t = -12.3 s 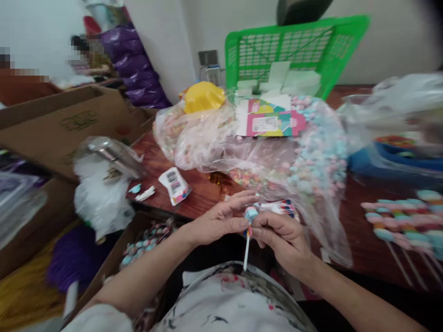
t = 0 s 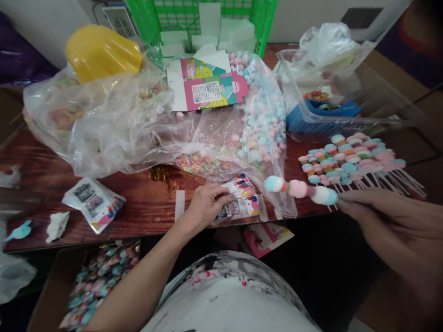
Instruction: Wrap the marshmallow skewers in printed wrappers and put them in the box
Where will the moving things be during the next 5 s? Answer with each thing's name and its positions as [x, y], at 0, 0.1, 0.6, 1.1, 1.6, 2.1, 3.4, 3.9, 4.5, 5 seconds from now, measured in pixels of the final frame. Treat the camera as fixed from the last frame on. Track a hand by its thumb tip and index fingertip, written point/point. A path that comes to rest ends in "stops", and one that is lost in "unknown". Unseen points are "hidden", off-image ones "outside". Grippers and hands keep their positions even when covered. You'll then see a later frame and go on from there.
marshmallow skewer with blue ends: [302, 190] [287, 189] [284, 195] [280, 199] [271, 206] [257, 200] [262, 208] [262, 212] [257, 206] [247, 221]
printed clear wrapper: [235, 207] [236, 206] [237, 208] [236, 206] [236, 208] [241, 208] [250, 209] [258, 212] [251, 206] [246, 221]
left hand: [232, 198]/[232, 198] [232, 198]/[231, 199] [231, 200]/[230, 200] [231, 200]/[227, 200] [233, 202]/[229, 201] [239, 208]/[244, 187] [259, 222]/[259, 205] [275, 227]/[276, 205] [270, 228]/[265, 210] [264, 214]/[263, 216]
right hand: [340, 203]/[337, 201] [328, 201]/[325, 200] [314, 208]/[311, 206] [309, 215]/[305, 210] [304, 217]/[297, 213] [297, 206]/[284, 204] [313, 207]/[304, 213] [283, 213]/[279, 218] [325, 199]/[307, 211] [265, 195]/[268, 201]

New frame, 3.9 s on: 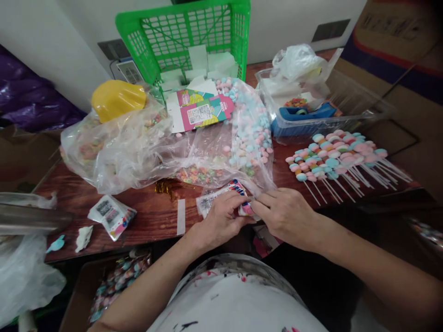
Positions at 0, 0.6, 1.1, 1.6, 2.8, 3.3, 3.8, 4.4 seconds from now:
marshmallow skewer with blue ends: [244, 209] [237, 204] [232, 217] [212, 209] hidden [148, 242] [160, 232] [156, 238]
printed clear wrapper: [242, 210] [234, 205] [231, 218] [212, 209] hidden [148, 242] [160, 232] [156, 238]
left hand: [256, 221]/[256, 203] [248, 221]/[246, 207] [242, 209]/[246, 213] [213, 200]/[219, 191] [177, 230]/[181, 240] [151, 218]/[155, 226] [165, 207]/[172, 208] [157, 215]/[160, 221]
right hand: [261, 208]/[260, 213] [288, 191]/[274, 203] [245, 195]/[250, 200] [214, 201]/[214, 205] [189, 217]/[188, 221] [181, 185]/[182, 187] [192, 190]/[192, 194] [188, 190]/[184, 185]

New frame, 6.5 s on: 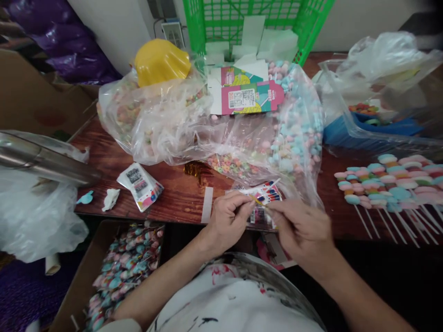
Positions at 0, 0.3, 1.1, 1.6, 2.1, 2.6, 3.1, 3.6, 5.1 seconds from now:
marshmallow skewer with blue ends: hidden hidden hidden [252, 265] [246, 257] [283, 156] [254, 173] hidden hidden
printed clear wrapper: hidden hidden hidden [254, 265] [246, 257] [282, 161] [253, 176] hidden hidden
gold twist tie: [255, 202] [252, 197] [274, 213] [285, 256] [283, 241] [281, 196] hidden hidden hidden
left hand: [255, 204]/[262, 211] [257, 207]/[265, 215] [278, 213]/[277, 224] [285, 270]/[282, 265] [282, 284]/[270, 278] [287, 192]/[294, 194] [253, 215]/[261, 205] [149, 263]/[152, 268] [261, 222]/[267, 217]
right hand: [278, 208]/[268, 206] [264, 208]/[260, 214] [274, 218]/[273, 225] [308, 270]/[286, 265] [294, 282]/[280, 273] [292, 195]/[297, 207] [246, 214]/[246, 225] [303, 225]/[292, 226] outside

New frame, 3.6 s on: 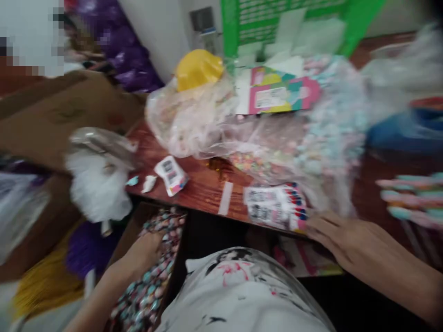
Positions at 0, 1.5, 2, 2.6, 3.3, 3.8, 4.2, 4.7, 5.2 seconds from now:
marshmallow skewer with white end: hidden outside [419, 217] [406, 215] [411, 222] [411, 223] [370, 219] [323, 215] [298, 207]
printed clear wrapper: hidden [279, 193] [279, 193] [282, 193] [281, 196] [281, 197] [277, 199] stops
left hand: [175, 235]/[177, 240] [279, 220]/[286, 217] [283, 207]/[286, 208] [278, 200]/[279, 207] [269, 201]/[271, 206] [270, 197]/[268, 201] [269, 198]/[264, 197] [270, 196]/[271, 199] [275, 202]/[274, 204]
right hand: [326, 229]/[313, 228] outside outside outside outside outside unknown

